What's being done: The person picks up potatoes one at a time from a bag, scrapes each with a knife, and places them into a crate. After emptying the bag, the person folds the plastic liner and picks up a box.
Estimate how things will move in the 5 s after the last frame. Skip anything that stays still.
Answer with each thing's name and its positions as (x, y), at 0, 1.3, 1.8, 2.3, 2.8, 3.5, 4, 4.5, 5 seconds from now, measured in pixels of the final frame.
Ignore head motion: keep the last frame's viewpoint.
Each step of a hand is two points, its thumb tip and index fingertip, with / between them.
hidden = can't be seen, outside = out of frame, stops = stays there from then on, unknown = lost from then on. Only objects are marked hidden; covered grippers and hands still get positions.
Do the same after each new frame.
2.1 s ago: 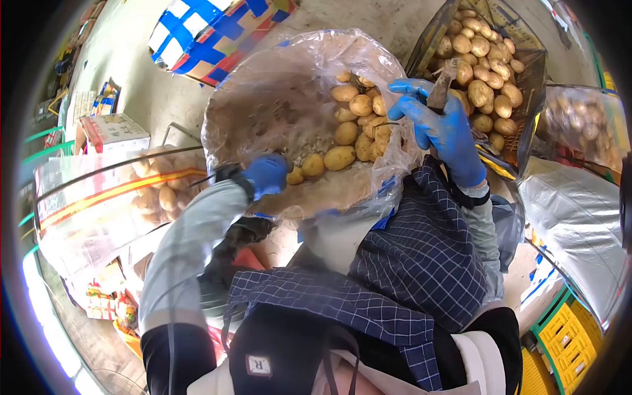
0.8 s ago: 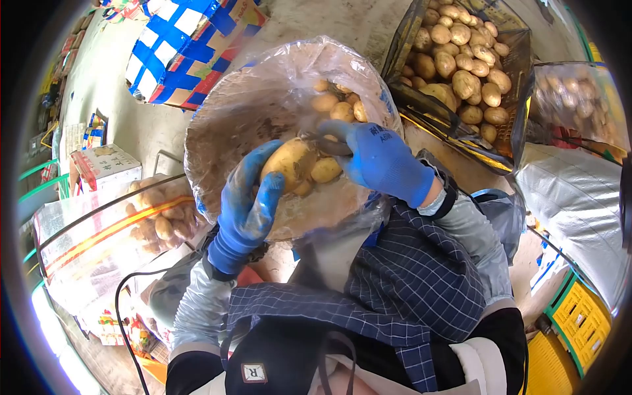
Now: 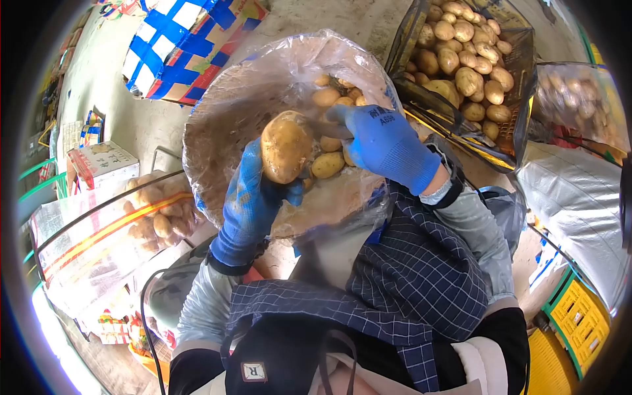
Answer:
knife with wooden handle: (334, 130) (439, 112) (341, 146) (328, 155) (323, 168) (328, 164) (430, 115) (425, 90) (358, 122)
muddy oval potato: (306, 182) (306, 172) (296, 154) (289, 150) (287, 137) (291, 141) (431, 56) hidden hidden
long muddy potato: (328, 165) (328, 165) (328, 165) (328, 165) (328, 165) (328, 165) (328, 165) (332, 164) (305, 155)
left hand: (249, 147)/(289, 147) (310, 173)/(300, 168) (294, 151)/(309, 146) (266, 146)/(278, 134) (269, 135)/(277, 126) (269, 129)/(308, 136) (306, 129)/(307, 134) (333, 161)/(332, 159) (277, 151)/(313, 151)
right hand: (347, 137)/(343, 123) (441, 75)/(412, 67) (329, 161)/(321, 117) (341, 156)/(333, 137) (341, 154)/(331, 140) (347, 151)/(343, 141) (448, 61)/(420, 60) (395, 88)/(386, 86) (334, 147)/(334, 122)

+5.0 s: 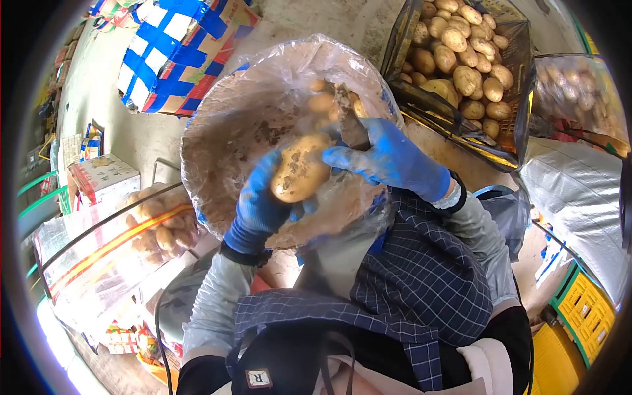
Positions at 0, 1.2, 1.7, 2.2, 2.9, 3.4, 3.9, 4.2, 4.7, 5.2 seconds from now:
knife with wooden handle: (354, 130) (344, 138) (345, 147) (345, 158) (336, 156) (335, 156) (367, 141) (463, 126) (436, 101) (418, 89)
long muddy potato: (300, 169) (303, 163) (302, 166) (301, 169) (300, 164) (292, 172) (329, 168) (468, 63) (462, 75) (462, 75)
yellow oval potato: hidden hidden hidden hidden hidden hidden hidden (322, 101) (320, 107) (304, 108)
left hand: (273, 165)/(310, 162) (308, 186)/(285, 136) (306, 187)/(286, 142) (306, 188)/(288, 144) (298, 181)/(285, 139) (265, 178)/(301, 161) (304, 148)/(323, 136) (316, 124)/(316, 105) (324, 119)/(317, 98) (284, 90)/(316, 97)
right hand: (330, 159)/(329, 131) (360, 152)/(351, 125) (358, 159)/(354, 138) (361, 168)/(351, 149) (348, 168)/(348, 160) (349, 164)/(348, 155) (348, 166)/(337, 162) (478, 83)/(455, 77) (432, 81)/(409, 75) (391, 94)/(384, 89)

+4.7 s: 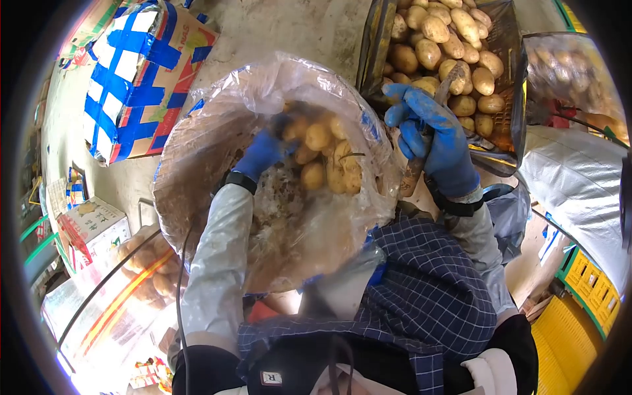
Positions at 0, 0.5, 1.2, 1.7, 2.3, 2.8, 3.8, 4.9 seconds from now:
knife with wooden handle: (429, 123) (406, 114) (383, 141) (439, 120) (340, 185) (335, 174) (437, 127) (386, 125)
yellow oval potato: (293, 128) (274, 139) (338, 159) hidden hidden hidden hidden hidden
round yellow potato: (318, 136) (318, 136) (318, 136) (303, 123) (305, 174) (299, 203) hidden hidden
tan potato: (287, 106) (287, 106) (287, 106) (287, 106) (287, 106) (287, 106) (288, 99) (337, 134)
left hand: (300, 142)/(290, 117) (248, 122)/(286, 122) (295, 198)/(299, 173) (314, 123)/(292, 117) (292, 179)/(299, 159) (265, 173)/(308, 184) (297, 113)/(279, 99) (269, 168)/(289, 141)
right hand: (422, 99)/(392, 92) (373, 126)/(363, 116) (359, 179)/(346, 150) (430, 92)/(400, 84) (317, 215)/(304, 160) (307, 201)/(305, 173) (434, 100)/(410, 92) (353, 150)/(346, 131)

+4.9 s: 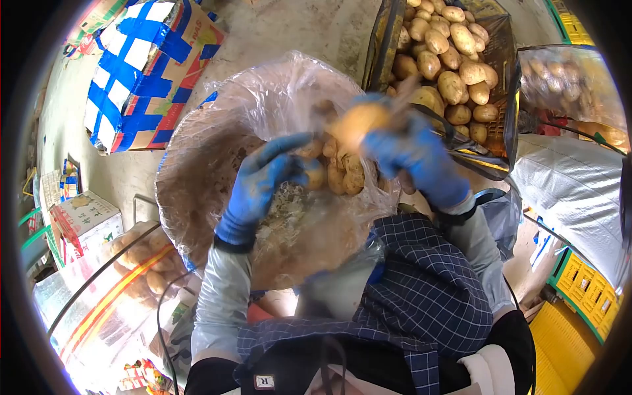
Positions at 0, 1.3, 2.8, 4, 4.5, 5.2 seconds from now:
knife with wooden handle: (399, 123) (334, 167) (370, 138) outside (253, 310) (259, 320)
round muddy potato: hidden hidden (279, 213) outside (204, 354) (218, 345)
left hand: (288, 158)/(302, 136) (266, 162)/(297, 149) (280, 188)/(307, 179) outside (244, 370)/(179, 327) (261, 358)/(202, 319)
right hand: (370, 143)/(360, 127) (343, 174)/(341, 155) (349, 153)/(350, 139) outside (266, 336)/(261, 297) (272, 337)/(274, 312)

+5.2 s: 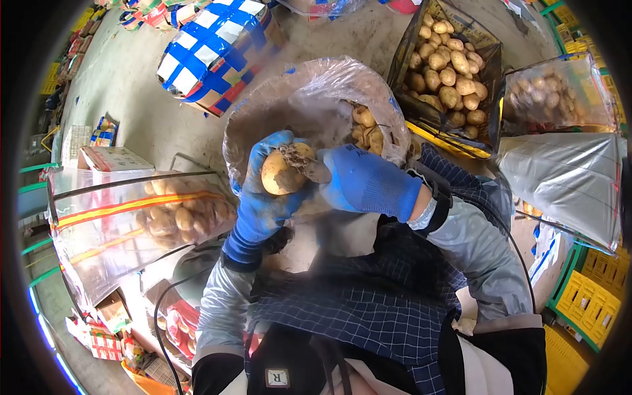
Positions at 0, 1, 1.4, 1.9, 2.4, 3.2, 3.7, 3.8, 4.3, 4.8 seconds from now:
knife with wooden handle: (316, 171) (314, 176) (327, 158) (330, 138) (454, 116) (422, 100) (397, 90) (411, 104) (421, 105) (398, 96)
round muddy potato: (287, 169) (289, 165) (288, 167) (288, 149) (453, 80) hidden hidden hidden hidden hidden
large smooth potato: hidden hidden hidden hidden hidden (341, 119) (373, 91) (403, 73) hidden hidden
left hand: (314, 191)/(290, 139) (309, 188)/(290, 139) (300, 195)/(290, 138) (270, 141)/(297, 137) (355, 143)/(353, 138) (342, 126)/(357, 124) (360, 89)/(361, 74) (367, 85)/(365, 71) (379, 136)/(369, 133) (351, 104)/(357, 115)
right hand: (322, 186)/(328, 168) (328, 185)/(326, 169) (338, 169)/(342, 157) (324, 162)/(325, 127) (458, 80)/(448, 85) (362, 119)/(356, 94) (389, 103)/(375, 94) (419, 83)/(397, 78) (429, 78)/(411, 69) (383, 98)/(380, 96)

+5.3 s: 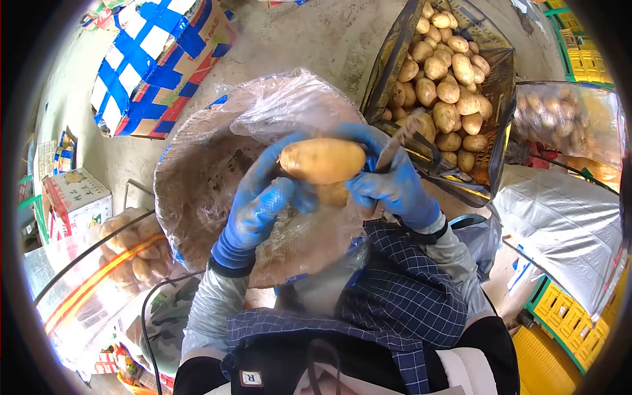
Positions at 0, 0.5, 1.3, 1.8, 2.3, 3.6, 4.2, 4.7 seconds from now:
knife with wooden handle: (385, 160) (383, 158) (401, 163) (446, 161) (394, 153) (363, 172) (374, 369) (486, 326)
pale oval potato: hidden hidden (350, 163) (460, 89) hidden hidden hidden hidden
small yellow potato: hidden hidden (315, 137) (339, 146) (354, 160) hidden hidden hidden
large golden potato: hidden hidden hidden hidden hidden (295, 210) (273, 386) (440, 318)
small round potato: hidden hidden hidden hidden hidden (257, 258) outside hidden
left hand: (300, 196)/(298, 147) (310, 173)/(304, 137) (286, 136)/(325, 125) (321, 142)/(345, 119) (328, 142)/(346, 146) (265, 225)/(300, 218) outside/(254, 356) unknown
right hand: (354, 179)/(336, 140) (353, 194)/(340, 138) (360, 186)/(364, 135) (453, 121)/(436, 112) (371, 161)/(355, 164) (341, 190)/(333, 172) outside/(318, 353) (456, 341)/(438, 305)

